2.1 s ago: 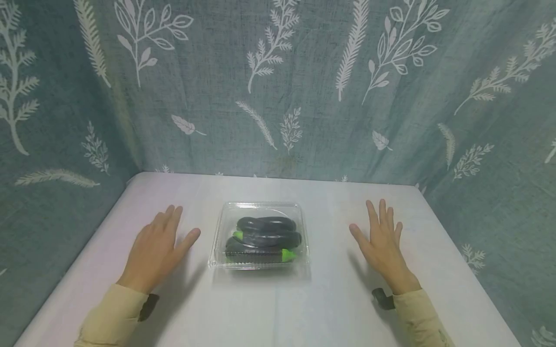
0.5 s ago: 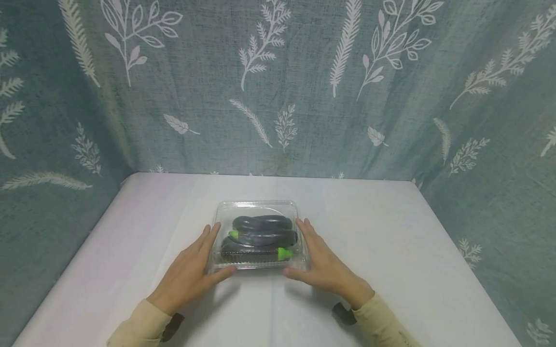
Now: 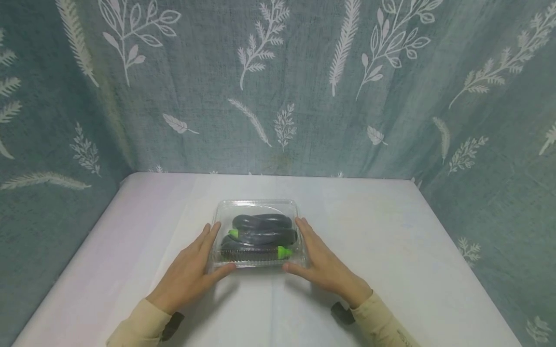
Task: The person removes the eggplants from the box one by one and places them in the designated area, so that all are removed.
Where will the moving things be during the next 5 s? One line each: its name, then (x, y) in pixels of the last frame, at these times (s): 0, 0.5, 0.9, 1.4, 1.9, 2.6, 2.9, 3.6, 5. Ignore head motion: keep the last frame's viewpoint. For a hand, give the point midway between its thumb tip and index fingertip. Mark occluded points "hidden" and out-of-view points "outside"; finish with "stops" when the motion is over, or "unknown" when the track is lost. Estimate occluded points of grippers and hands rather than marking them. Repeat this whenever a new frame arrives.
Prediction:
clear plastic box with hinged lid: (257, 233) (258, 233) (258, 231) (260, 227) (259, 226) (258, 226) (257, 226) (257, 225) (257, 221)
left hand: (220, 243) (220, 242) (221, 240) (223, 236) (222, 234) (219, 235) (218, 234) (212, 230) (211, 199)
right hand: (283, 241) (284, 240) (285, 238) (285, 236) (283, 236) (281, 240) (281, 237) (291, 231) (298, 203)

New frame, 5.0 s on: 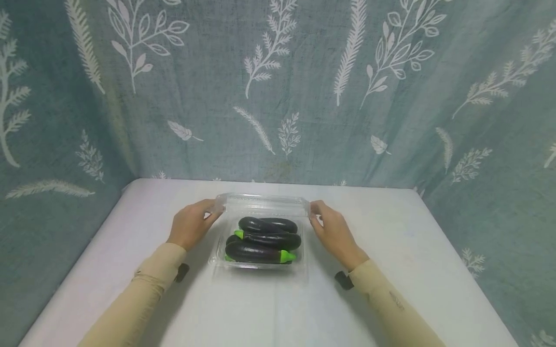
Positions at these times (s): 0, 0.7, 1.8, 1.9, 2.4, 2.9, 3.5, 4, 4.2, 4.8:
left hand: (215, 206) (220, 197) (221, 192) (222, 193) (222, 194) (207, 198) (202, 220) (212, 232) (219, 241) unknown
right hand: (303, 211) (297, 202) (293, 197) (294, 198) (293, 198) (310, 207) (323, 216) (327, 216) (323, 214) (280, 226)

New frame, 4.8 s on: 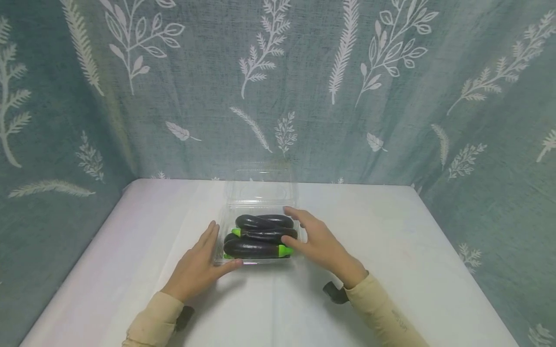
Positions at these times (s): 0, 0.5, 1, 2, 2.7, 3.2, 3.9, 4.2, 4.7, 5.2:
dark purple eggplant with green stem: (257, 249) (257, 248) (257, 248) (256, 236) (301, 201) (329, 196) (335, 212) stops
right hand: (276, 223) (245, 243) (242, 248) (245, 233) (293, 201) (320, 198) (326, 210) stops

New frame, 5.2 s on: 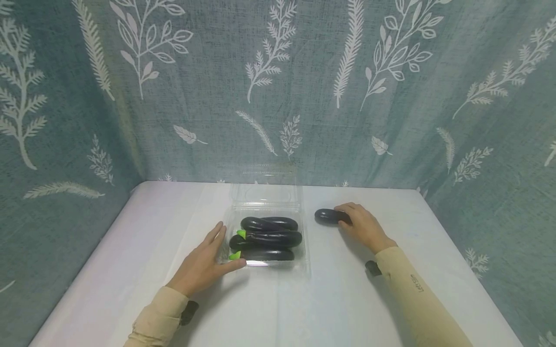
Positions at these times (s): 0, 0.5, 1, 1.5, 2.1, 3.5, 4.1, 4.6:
dark purple eggplant with green stem: (270, 237) (270, 237) (270, 237) (270, 237) (270, 238) (272, 231) (296, 215) (326, 212)
right hand: (329, 215) (324, 208) (305, 208) (281, 223) (269, 238) (276, 233) (298, 218) (325, 214)

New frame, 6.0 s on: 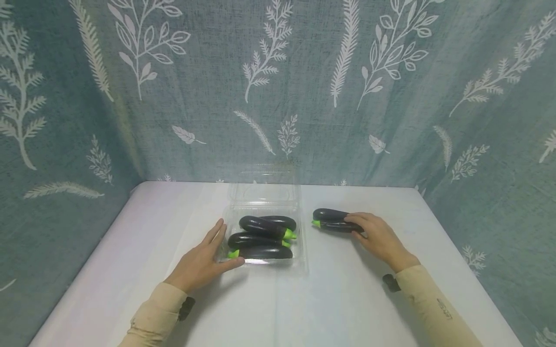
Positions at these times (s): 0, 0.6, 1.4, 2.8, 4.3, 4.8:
right hand: (341, 225) (342, 228) (339, 226) (316, 198) (253, 197) (249, 219)

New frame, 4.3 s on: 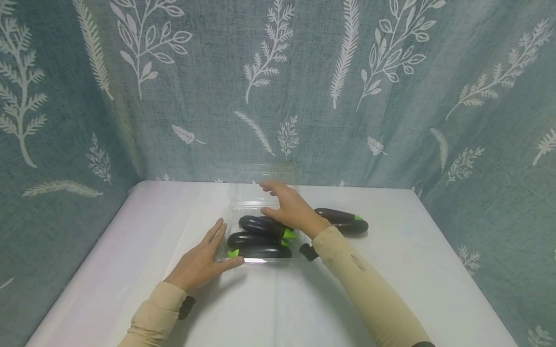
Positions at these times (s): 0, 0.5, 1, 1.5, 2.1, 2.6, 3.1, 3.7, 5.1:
dark purple eggplant with green stem: (265, 227) (265, 227) (264, 227) (264, 227) (264, 222) (270, 211) (297, 211) (327, 215) (340, 238)
right hand: (254, 197) (249, 219) (249, 224) (249, 225) (249, 220) (258, 211) (286, 211) (316, 215) (326, 237)

